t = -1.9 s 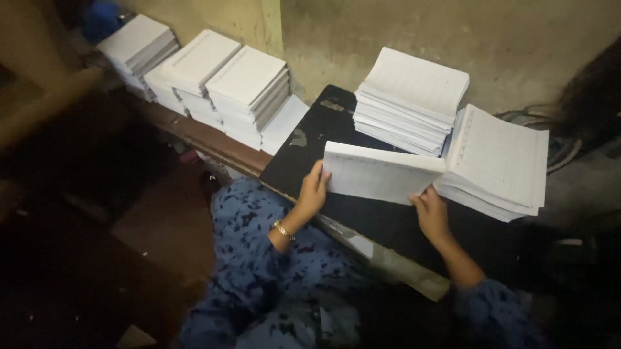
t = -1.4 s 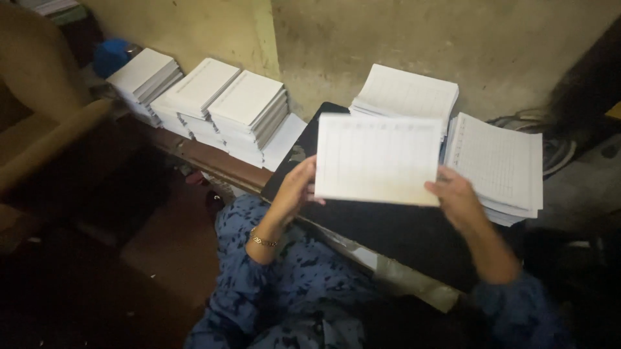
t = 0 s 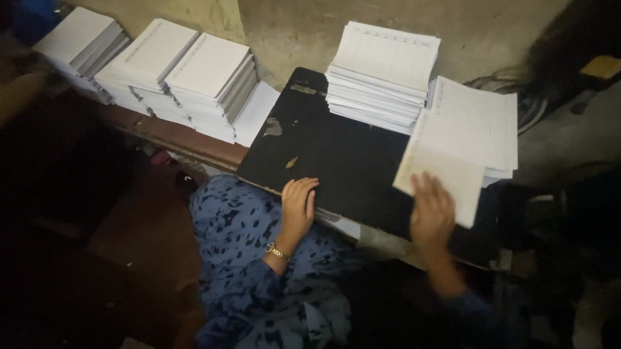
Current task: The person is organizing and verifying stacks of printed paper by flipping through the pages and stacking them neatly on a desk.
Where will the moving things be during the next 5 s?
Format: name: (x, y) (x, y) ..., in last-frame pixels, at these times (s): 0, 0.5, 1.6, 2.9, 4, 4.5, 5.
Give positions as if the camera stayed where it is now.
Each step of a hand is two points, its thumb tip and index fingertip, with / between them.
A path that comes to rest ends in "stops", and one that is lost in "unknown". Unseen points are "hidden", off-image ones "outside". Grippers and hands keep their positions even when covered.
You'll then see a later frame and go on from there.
folded set of printed sheets: (441, 167) (367, 193) (366, 190) (341, 183) (334, 183) (338, 186) (369, 195)
folded set of printed sheets: (480, 121) (480, 121) (480, 121) (418, 185) (375, 197) (375, 196) hidden
left hand: (315, 191)/(319, 184) (359, 244)/(351, 205) (343, 225)/(329, 194) (323, 208)/(322, 233) (336, 215)/(333, 233) (343, 223)/(335, 233) (356, 243)/(350, 216)
right hand: (420, 197)/(412, 177) (366, 228)/(362, 218) (407, 211)/(408, 190) (385, 218)/(379, 213) (402, 219)/(412, 197) (405, 230)/(420, 197) (417, 225)/(425, 195)

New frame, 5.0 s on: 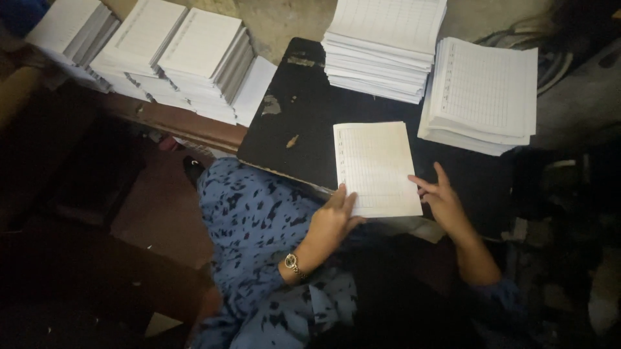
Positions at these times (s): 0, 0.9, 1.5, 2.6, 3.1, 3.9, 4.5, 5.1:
folded set of printed sheets: (376, 169) (369, 166) (366, 175) (375, 155) (363, 140) (340, 144) stops
left hand: (363, 219)/(355, 193) (336, 210)/(344, 189) (342, 190)/(339, 187) (339, 166)/(339, 151) (332, 148)/(319, 128) (355, 184)/(356, 178) (354, 176)/(347, 174) (295, 175)/(296, 168)
right hand: (427, 198)/(436, 167) (419, 159)/(382, 166) (388, 193)/(395, 179) (391, 169)/(390, 167) (379, 159)/(380, 137) (360, 149)/(357, 135) (370, 125)/(355, 138) (372, 142)/(374, 120)

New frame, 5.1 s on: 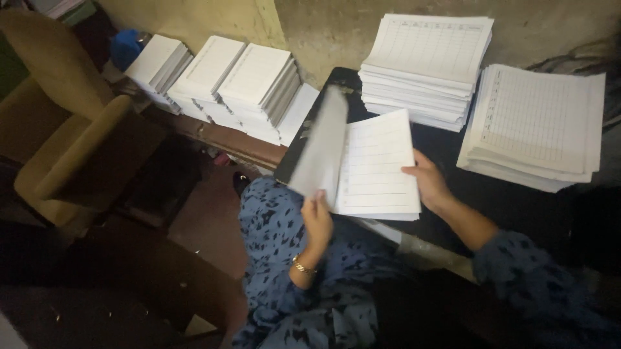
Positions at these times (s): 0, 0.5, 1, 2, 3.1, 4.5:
folded set of printed sheets: (369, 167) (381, 155) (363, 174) (361, 173) (373, 164) (360, 171)
left hand: (320, 197)/(323, 190) (355, 207)/(352, 191) (373, 225)/(371, 198) (368, 204)/(359, 203) (340, 208)/(341, 190) (372, 208)/(361, 206)
right hand: (398, 170)/(402, 148) (421, 151)/(421, 128) (390, 170)/(391, 154) (399, 151)/(386, 155) (408, 161)/(408, 137) (395, 153)/(387, 155)

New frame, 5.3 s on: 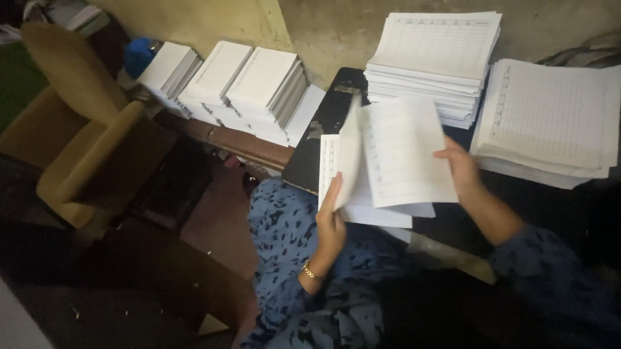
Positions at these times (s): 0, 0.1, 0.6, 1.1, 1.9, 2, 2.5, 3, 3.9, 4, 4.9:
folded set of printed sheets: (388, 163) (390, 160) (374, 175) (373, 174) (373, 173) (372, 173) (394, 156) (374, 172) (369, 173) (370, 173) (375, 164)
left hand: (337, 200)/(342, 177) (351, 209)/(361, 185) (327, 207)/(326, 175) (380, 218)/(379, 205) (364, 205)/(352, 207) (362, 207)/(350, 186) (354, 206)/(361, 183) (358, 205)/(348, 181) (365, 205)/(363, 204) (366, 204)/(362, 204) (331, 197)/(337, 198)
right hand: (431, 156)/(427, 130) (444, 145)/(438, 118) (397, 177)/(397, 154) (398, 162)/(396, 152) (410, 147)/(397, 154) (396, 171)/(400, 155) (442, 140)/(440, 115) (397, 171)/(396, 148) (405, 152)/(393, 156) (405, 151)/(392, 156) (405, 164)/(407, 144)

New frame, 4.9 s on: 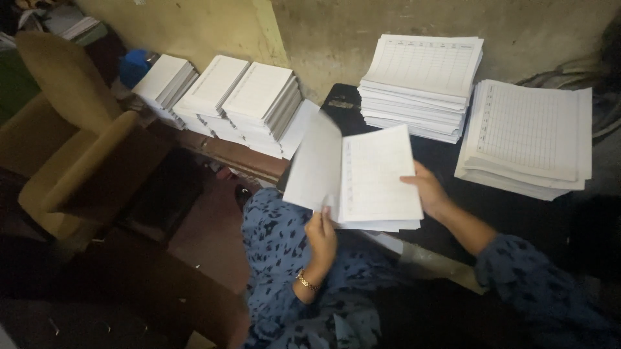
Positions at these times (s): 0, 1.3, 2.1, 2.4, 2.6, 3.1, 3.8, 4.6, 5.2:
folded set of printed sheets: (369, 177) (384, 170) (368, 187) stops
left hand: (326, 209)/(332, 210) (356, 218)/(355, 219) (375, 235)/(371, 216) (360, 220)/(357, 215) (358, 219)/(350, 214) (361, 220)/(350, 213) (352, 222)/(358, 201) (333, 221)/(323, 187) (367, 229)/(367, 214)
right hand: (397, 178)/(399, 159) (433, 154)/(427, 135) (392, 170)/(388, 166) (397, 166)/(384, 169) (397, 168)/(387, 172) (401, 164)/(386, 169) (387, 188)/(391, 165) (393, 180)/(393, 161) (398, 166)/(384, 171)

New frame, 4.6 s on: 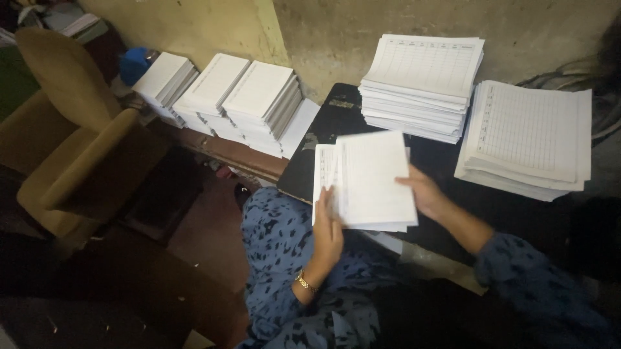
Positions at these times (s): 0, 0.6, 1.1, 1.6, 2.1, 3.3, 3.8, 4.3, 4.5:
folded set of printed sheets: (371, 181) (368, 185) (366, 184) (367, 182) (383, 172) (367, 184) (366, 182) (384, 168) (385, 171)
left hand: (334, 221)/(324, 187) (368, 229)/(367, 214) (357, 212)/(354, 212) (346, 217)/(347, 193) (363, 230)/(354, 203) (359, 217)/(357, 215) (357, 214)/(344, 203) (337, 215)/(346, 190) (368, 232)/(361, 207)
right hand: (393, 181)/(393, 161) (399, 166)/(385, 171) (404, 163)/(386, 167) (387, 189)/(392, 164) (441, 156)/(439, 126) (405, 161)/(387, 164) (392, 175)/(390, 167) (432, 155)/(430, 132) (442, 152)/(442, 133)

